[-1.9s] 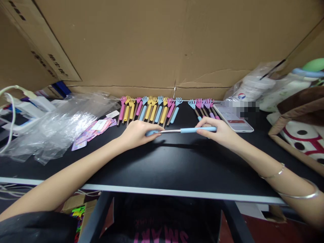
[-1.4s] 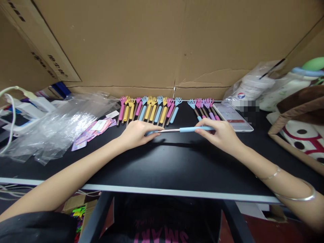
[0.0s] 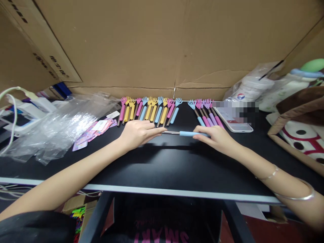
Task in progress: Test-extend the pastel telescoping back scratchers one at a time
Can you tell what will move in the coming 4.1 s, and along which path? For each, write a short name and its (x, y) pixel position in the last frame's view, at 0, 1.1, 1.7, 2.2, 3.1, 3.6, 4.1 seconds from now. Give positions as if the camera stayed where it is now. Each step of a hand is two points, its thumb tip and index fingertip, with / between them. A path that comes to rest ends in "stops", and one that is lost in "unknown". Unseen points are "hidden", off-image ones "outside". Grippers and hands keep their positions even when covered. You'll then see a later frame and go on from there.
light blue telescoping back scratcher: (180, 134) (182, 133) (183, 126) (183, 127) (181, 131) stops
left hand: (161, 132)/(164, 129) (164, 136)/(165, 136) (159, 127)/(157, 127) (159, 128)/(156, 127) (159, 129)/(158, 127) (160, 132)/(157, 132) (162, 133)/(157, 134)
right hand: (192, 136)/(195, 139) (195, 134)/(197, 130) (199, 128)/(201, 126) (197, 130)/(199, 128) (193, 133)/(197, 140) (192, 134)/(197, 135) (194, 132)/(200, 132)

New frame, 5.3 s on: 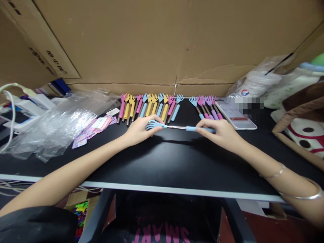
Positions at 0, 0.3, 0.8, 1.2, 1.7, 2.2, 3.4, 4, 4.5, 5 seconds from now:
light blue telescoping back scratcher: (183, 128) (181, 121) (180, 124) (181, 125) (181, 124) (179, 132) stops
left hand: (162, 127)/(161, 126) (157, 116)/(156, 119) (157, 119)/(154, 121) (157, 122)/(154, 123) (157, 119)/(155, 121) (156, 129)/(153, 130) (152, 126)/(150, 128) stops
right hand: (196, 129)/(197, 132) (201, 122)/(199, 123) (199, 124)/(200, 126) (201, 123)/(203, 128) (198, 125)/(200, 126) (195, 134)/(197, 132) (194, 137)/(195, 136) (195, 137)/(194, 136) (196, 137)/(194, 135) (199, 127)/(195, 126)

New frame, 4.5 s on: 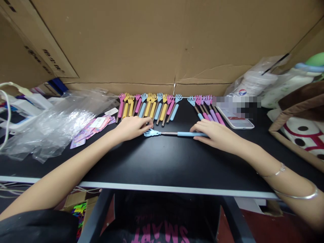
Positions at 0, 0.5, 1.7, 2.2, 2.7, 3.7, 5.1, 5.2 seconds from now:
right hand: (194, 136)/(193, 135) (197, 127)/(194, 125) (203, 120)/(197, 116) (202, 121)/(198, 115) (196, 127)/(191, 126) (194, 137)/(191, 134) stops

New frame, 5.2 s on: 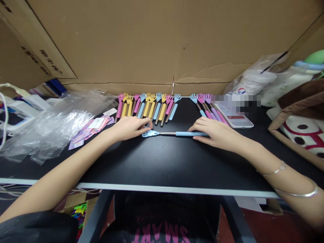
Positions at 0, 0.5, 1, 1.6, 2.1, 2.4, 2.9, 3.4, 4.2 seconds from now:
light blue telescoping back scratcher: (176, 134) (176, 134) (176, 134) (177, 134) (178, 129) (177, 135) (178, 119) (177, 121) (180, 130)
left hand: (150, 128)/(149, 128) (150, 128)/(149, 128) (150, 128)/(149, 128) (159, 134)/(158, 129) (162, 129)/(161, 129) (166, 133)/(166, 131) (142, 119)/(139, 124) (132, 122)/(130, 127) (167, 131)/(162, 131)
right hand: (194, 137)/(190, 134) (194, 136)/(190, 134) (194, 137)/(190, 133) (193, 136)/(189, 132) (190, 133)/(183, 123) (186, 136)/(175, 129) (218, 122)/(206, 119) (224, 123)/(213, 122) (188, 132)/(182, 128)

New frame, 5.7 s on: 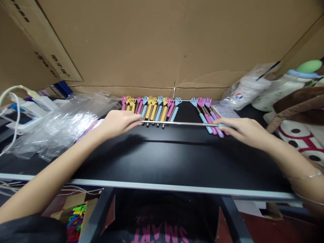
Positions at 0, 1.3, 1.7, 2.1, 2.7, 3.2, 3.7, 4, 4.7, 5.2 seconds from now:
light blue telescoping back scratcher: (180, 124) (181, 123) (180, 123) (179, 134) (180, 125) (177, 130) (179, 129) (181, 120) (178, 129) (179, 132)
left hand: (142, 122)/(137, 122) (151, 123)/(144, 123) (137, 122)/(132, 123) (171, 134)/(164, 133) (137, 124)/(131, 125) (156, 129)/(149, 129) (164, 130)/(158, 130) (138, 119)/(135, 119) (153, 128)/(146, 128) (168, 132)/(159, 132)
right hand: (219, 127)/(211, 125) (213, 127)/(208, 125) (222, 128)/(216, 126) (188, 135)/(186, 134) (222, 129)/(217, 130) (200, 134)/(198, 135) (195, 131)/(196, 133) (223, 124)/(221, 127) (203, 131)/(205, 134) (190, 133)/(194, 135)

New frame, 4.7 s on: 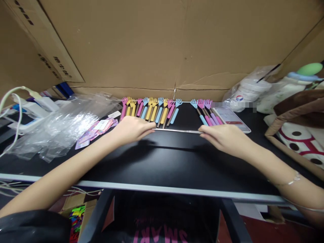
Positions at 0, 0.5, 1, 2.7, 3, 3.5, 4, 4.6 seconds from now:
light blue telescoping back scratcher: (178, 131) (179, 134) (179, 131) (181, 129) (180, 128) (177, 138) (181, 126) (186, 124)
left hand: (153, 130)/(146, 130) (168, 134)/(159, 134) (140, 129)/(134, 130) (145, 129)/(139, 130) (140, 127)/(137, 128) (172, 140)/(165, 140) (141, 126)/(136, 129) (142, 126)/(136, 127)
right hand: (203, 133)/(205, 136) (190, 135)/(195, 137) (218, 135)/(216, 137) (217, 132)/(216, 135) (218, 131)/(217, 135) (179, 141)/(183, 143) (221, 129)/(221, 134) (220, 125)/(225, 130)

